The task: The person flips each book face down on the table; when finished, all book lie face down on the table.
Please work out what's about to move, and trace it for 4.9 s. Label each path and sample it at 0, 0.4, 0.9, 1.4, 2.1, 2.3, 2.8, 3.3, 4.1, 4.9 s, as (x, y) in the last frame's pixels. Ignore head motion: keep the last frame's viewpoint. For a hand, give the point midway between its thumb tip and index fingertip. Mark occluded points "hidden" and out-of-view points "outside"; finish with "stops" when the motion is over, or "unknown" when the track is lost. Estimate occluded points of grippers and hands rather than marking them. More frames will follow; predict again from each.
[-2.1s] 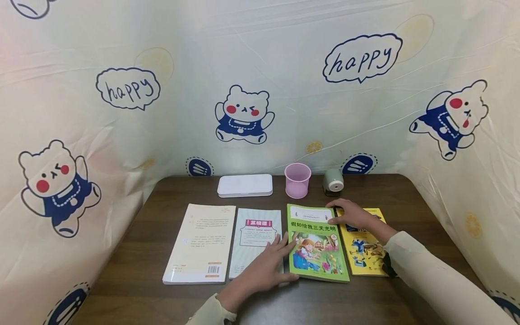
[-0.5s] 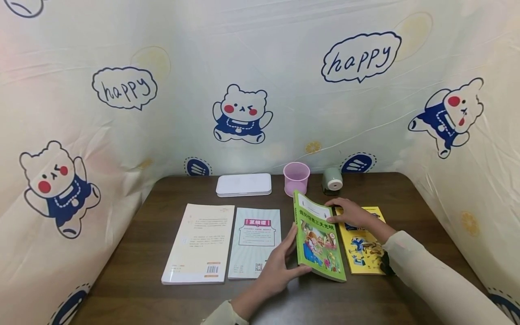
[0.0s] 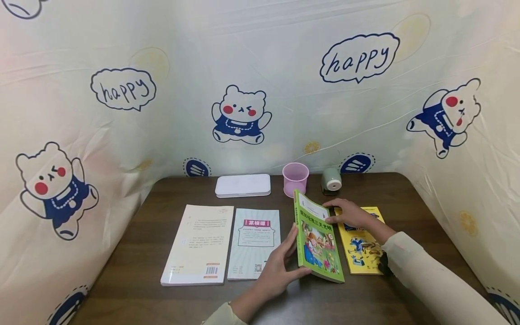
green illustrated book: (318, 237) (314, 237) (309, 236) (304, 233) (300, 232) (302, 232) (305, 239) (306, 240) (312, 244) (312, 245)
left hand: (297, 248) (298, 246) (300, 247) (300, 249) (303, 254) (304, 253) (294, 269) (293, 270) unknown
right hand: (317, 213) (311, 209) (299, 197) (295, 188) (296, 190) (299, 191) (304, 194) (306, 197) (315, 206) (319, 213)

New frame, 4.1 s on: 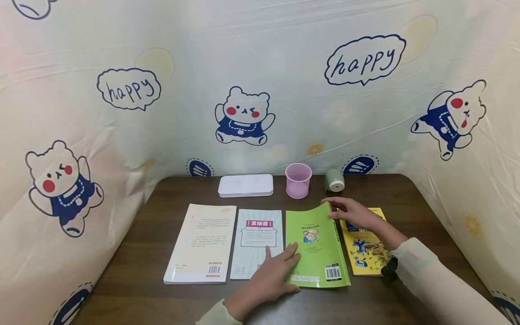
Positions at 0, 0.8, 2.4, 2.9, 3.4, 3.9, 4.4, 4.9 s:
right hand: (318, 208) (321, 215) (353, 212) (363, 212) stops

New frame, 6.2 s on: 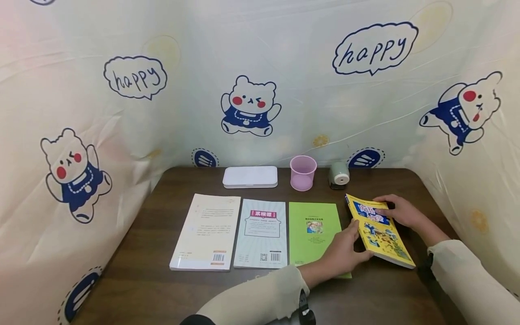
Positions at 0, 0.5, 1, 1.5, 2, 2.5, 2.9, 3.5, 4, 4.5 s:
yellow illustrated book: (379, 230) (378, 229) (376, 228) (372, 227) (366, 225) (363, 225) (367, 227) (378, 224) (376, 229) (374, 232)
left hand: (361, 235) (364, 229) (368, 232) (371, 235) (374, 238) (374, 239) (369, 245) unknown
right hand: (368, 206) (367, 204) (364, 201) (359, 193) (355, 182) (356, 184) (361, 185) (372, 183) (373, 189) (375, 196)

